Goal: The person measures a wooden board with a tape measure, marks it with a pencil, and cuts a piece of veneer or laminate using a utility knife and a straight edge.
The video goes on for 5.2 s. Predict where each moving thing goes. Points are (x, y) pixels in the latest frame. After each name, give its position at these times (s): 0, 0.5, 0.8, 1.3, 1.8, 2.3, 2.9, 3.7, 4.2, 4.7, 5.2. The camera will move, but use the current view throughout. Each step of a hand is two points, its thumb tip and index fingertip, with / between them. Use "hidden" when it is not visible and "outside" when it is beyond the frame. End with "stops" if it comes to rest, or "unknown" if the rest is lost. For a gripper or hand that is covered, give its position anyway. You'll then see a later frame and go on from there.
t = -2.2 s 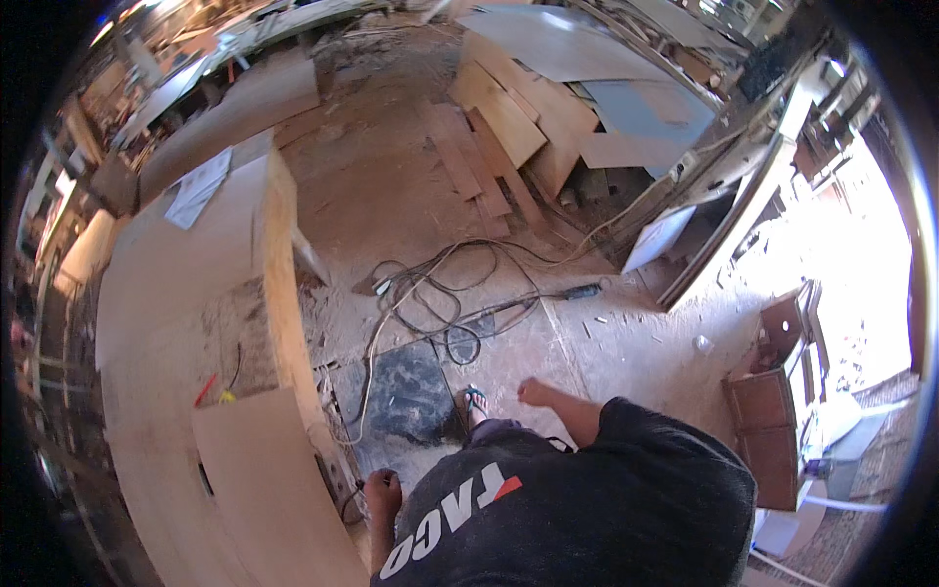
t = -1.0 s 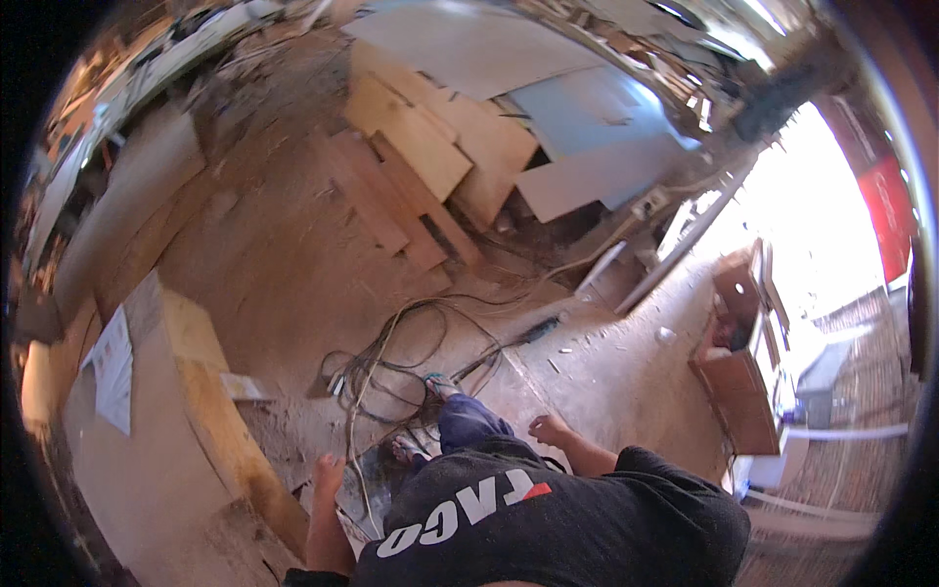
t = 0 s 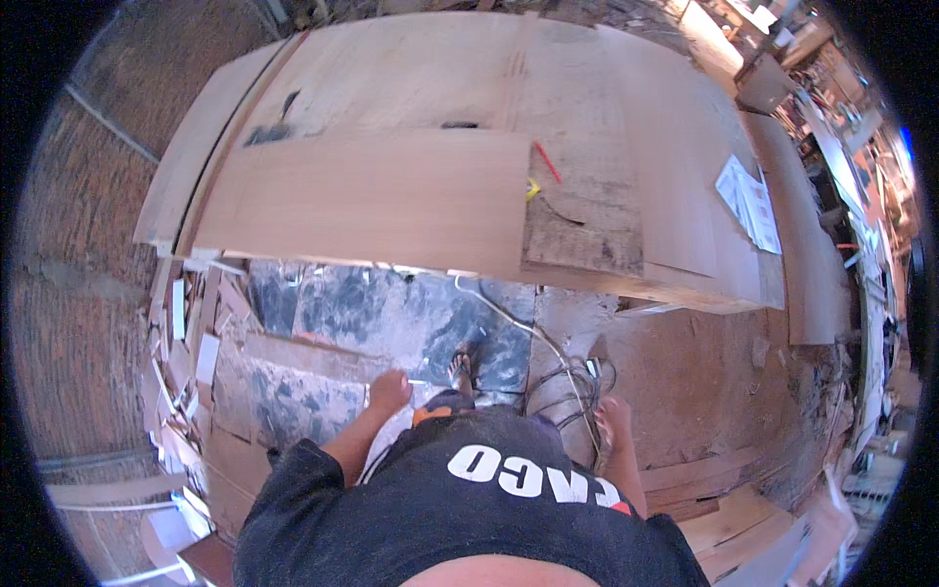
laminate sheet, tan on one side and dark gray on the other: (367, 198) (367, 198) (368, 188) (324, 166) (319, 145) (302, 179) (343, 169) (332, 185) (326, 165) (335, 164) (354, 143)
long thin wooden strip: (516, 81) (516, 81) (516, 81) (516, 81) (516, 81) (516, 81) (516, 81) (516, 81) (516, 81) (516, 81) (514, 119)
black power plug with cord: hidden hidden hidden hidden (404, 280) (405, 281) (427, 281) (415, 280) (408, 280) (404, 274) (404, 269)
left hand: (409, 385)/(403, 383) (395, 291)/(384, 267) (428, 280)/(411, 231) (336, 188)/(341, 166) (325, 167)/(330, 171) (336, 186)/(342, 169) (360, 223)/(371, 183) (333, 232)/(344, 197) (327, 186)/(334, 165) (331, 194)/(341, 166) (334, 174)/(349, 140)
right hand: (602, 399)/(600, 398) (512, 267)/(527, 256) (500, 240)/(503, 231) (444, 300)/(446, 312) (424, 285)/(418, 278) (404, 288)/(403, 289) (422, 285)/(426, 290) (379, 260)/(386, 239) (407, 282)/(413, 285) (411, 276)/(419, 282) (487, 188)/(502, 178)

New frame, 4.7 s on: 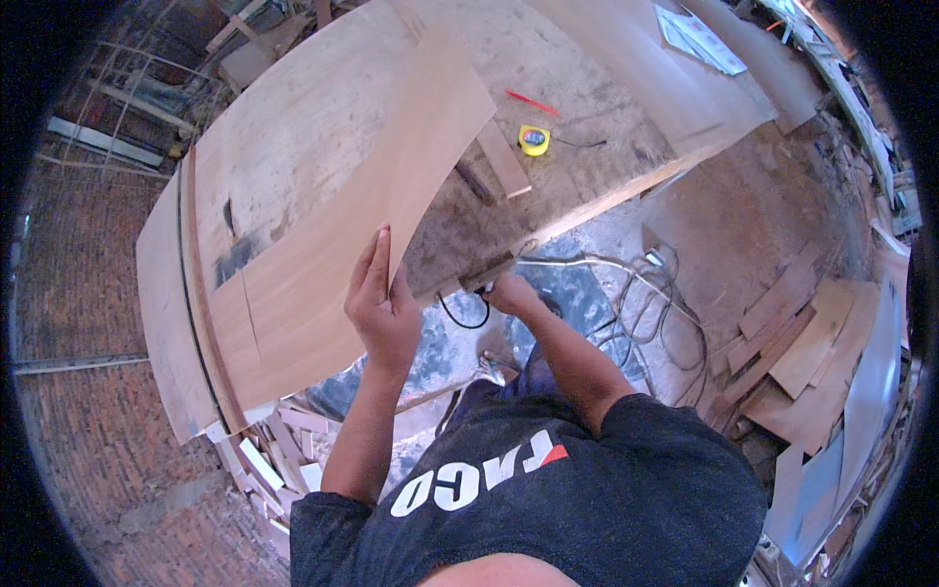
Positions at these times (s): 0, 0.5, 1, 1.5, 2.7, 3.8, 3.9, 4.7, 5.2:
laminate sheet, tan on one side and dark gray on the other: (352, 235) (351, 207) (367, 197) (389, 199) (404, 244) (411, 244) (433, 240) (486, 110) (178, 68)
long thin wooden strip: (496, 150) (466, 65) (498, 29) stops
left hand: (392, 269)/(384, 231) (375, 246)/(369, 196) (383, 231)/(385, 177) (442, 246)/(437, 198) (488, 266)/(480, 226) (503, 304)/(479, 256) (431, 357)/(378, 316) (418, 269)/(374, 236) (124, 115)/(139, 140)
right hand: (484, 287)/(494, 287) (507, 159)/(513, 141) (478, 160)/(470, 150) (530, 116)/(521, 103) (529, 145)/(519, 114) (615, 152)/(603, 155) (665, 121)/(654, 110) unknown

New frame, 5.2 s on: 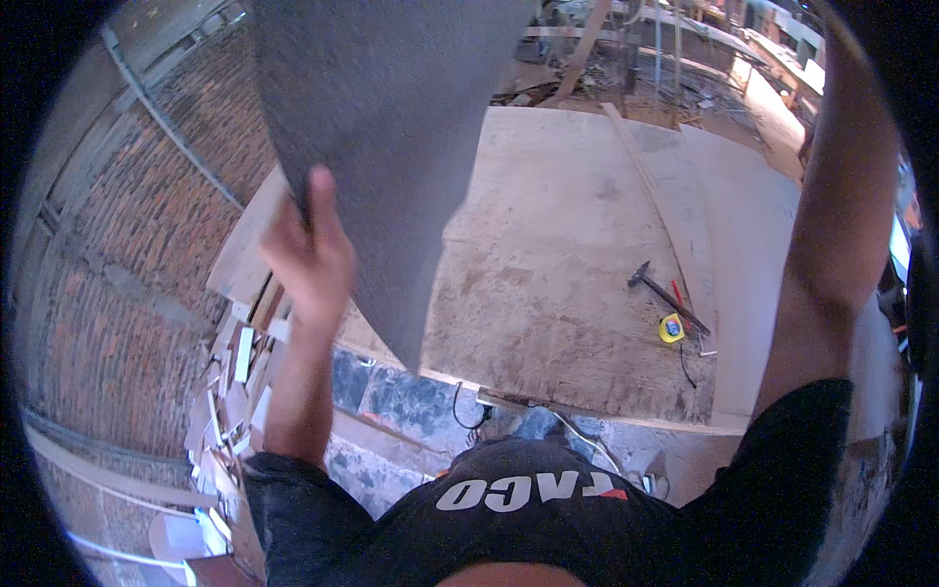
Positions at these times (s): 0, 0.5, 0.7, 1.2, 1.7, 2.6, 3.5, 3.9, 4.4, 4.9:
laminate sheet, tan on one side and dark gray on the other: (389, 103) (281, 156) (274, 187) (278, 283) (374, 328) (651, 342) stops
left hand: (321, 175)/(323, 191) (126, 134)/(135, 135) (105, 215)/(117, 208) (153, 352)/(148, 338) (285, 383)/(276, 370) (380, 414)/(368, 433) (674, 470)/(667, 462) (781, 441)/(787, 420) (793, 409)/(798, 385) (798, 406)/(802, 383)
right hand: (773, 25)/(765, 16) (506, 317)/(510, 311) (492, 329)/(471, 334) (569, 332)/(562, 313) (588, 365)/(586, 351) (572, 485)/(574, 485) (649, 569)/(647, 569) (717, 534)/(716, 536) (795, 427)/(802, 416) (781, 465)/(789, 460)

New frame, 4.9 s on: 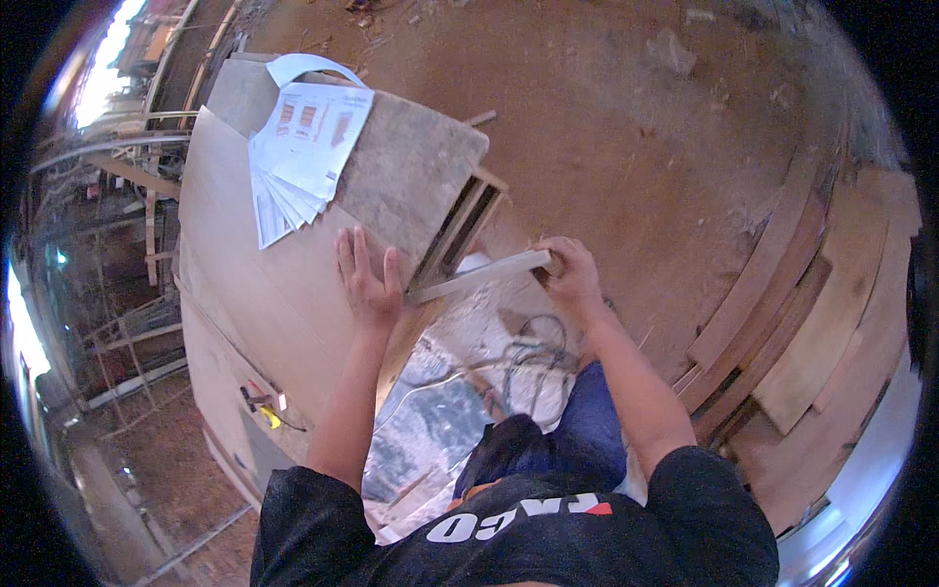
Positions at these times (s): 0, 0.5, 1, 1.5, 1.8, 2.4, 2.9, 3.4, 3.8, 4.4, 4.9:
cabinet door, white inside and wood outside: (481, 274) (476, 334) (465, 345) (475, 346) stops
left hand: (390, 254)/(355, 232) (374, 255)/(347, 235) (363, 258)/(342, 237) (359, 260)/(339, 238) (353, 260)/(337, 236) (354, 259)/(335, 236) (385, 267)/(351, 240) (400, 268)/(357, 241) (403, 267)/(358, 238) (405, 262)/(358, 235) (392, 267)/(347, 248)
right hand: (534, 270)/(537, 248) (523, 375)/(527, 362) (521, 394)/(516, 380) (530, 330)/(528, 321) (538, 331)/(538, 325) (539, 319)/(541, 313) (452, 270)/(446, 248) (428, 252)/(421, 233) (437, 252)/(430, 235) (459, 259)/(449, 245) (592, 265)/(594, 251)

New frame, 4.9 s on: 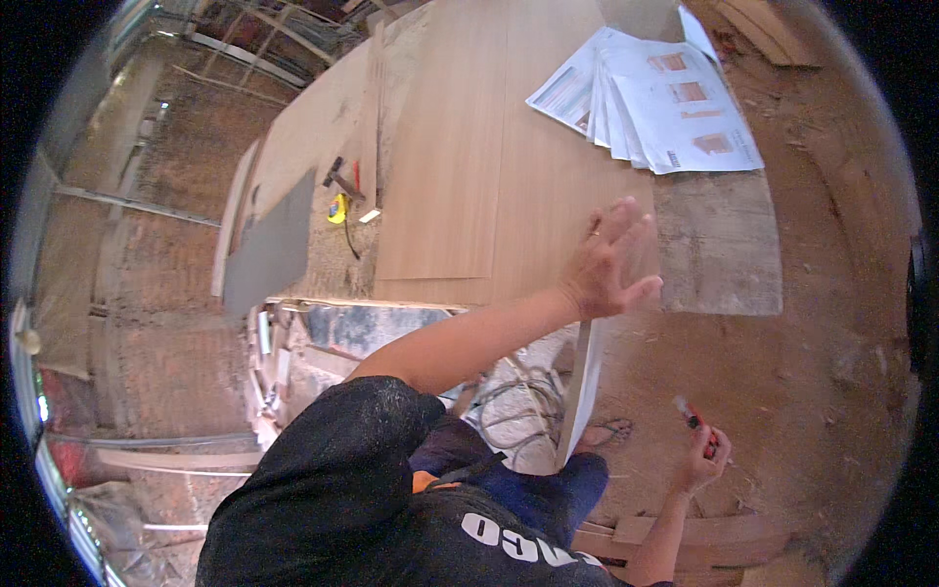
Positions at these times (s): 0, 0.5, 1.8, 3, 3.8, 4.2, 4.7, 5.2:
long thin wooden strip: (371, 117) (371, 117) (370, 81) (271, 233) (278, 238) (278, 240) (279, 237) (293, 242)
red utility knife: (698, 426) (561, 415) (429, 125) (288, 300) (299, 309) (300, 309) (298, 310) (281, 340)
left hand: (650, 280)/(641, 218) (369, 333)/(372, 321) (282, 303)/(274, 283) (298, 237)/(290, 224) (305, 236)/(294, 217) stops
right hand: (702, 430)/(713, 425) (545, 455)/(582, 415) (420, 153)/(439, 127) (285, 303)/(294, 293) (295, 304)/(302, 303) (296, 304)/(303, 305) (294, 304)/(301, 307) (278, 340)/(282, 337)

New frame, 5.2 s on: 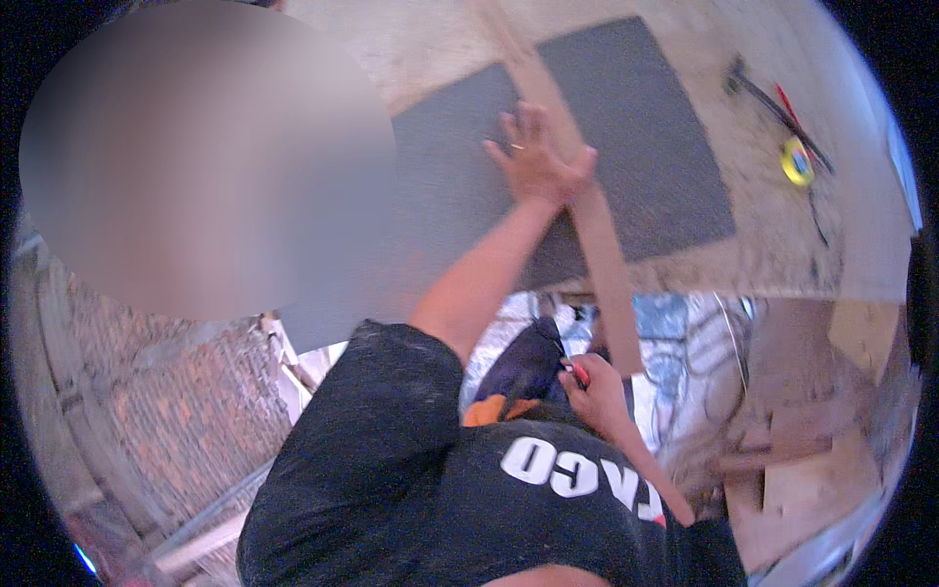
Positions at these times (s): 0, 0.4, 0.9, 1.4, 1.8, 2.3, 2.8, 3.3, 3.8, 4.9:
red utility knife: (577, 373) (581, 319) (573, 314) (563, 348) (618, 343) (611, 347) (610, 350) (613, 350) (613, 350) (757, 241)
black power plug with cord: (576, 311) (576, 310) (576, 308) (564, 337) hidden hidden hidden hidden hidden hidden
right hand: (569, 374)/(571, 364) (576, 321)/(582, 312) (572, 312)/(582, 314) (560, 350)/(570, 348) (602, 353)/(642, 322) (604, 355)/(638, 318) (605, 355)/(639, 321) (604, 357)/(639, 320) (606, 353)/(639, 318) (772, 192)/(789, 173)

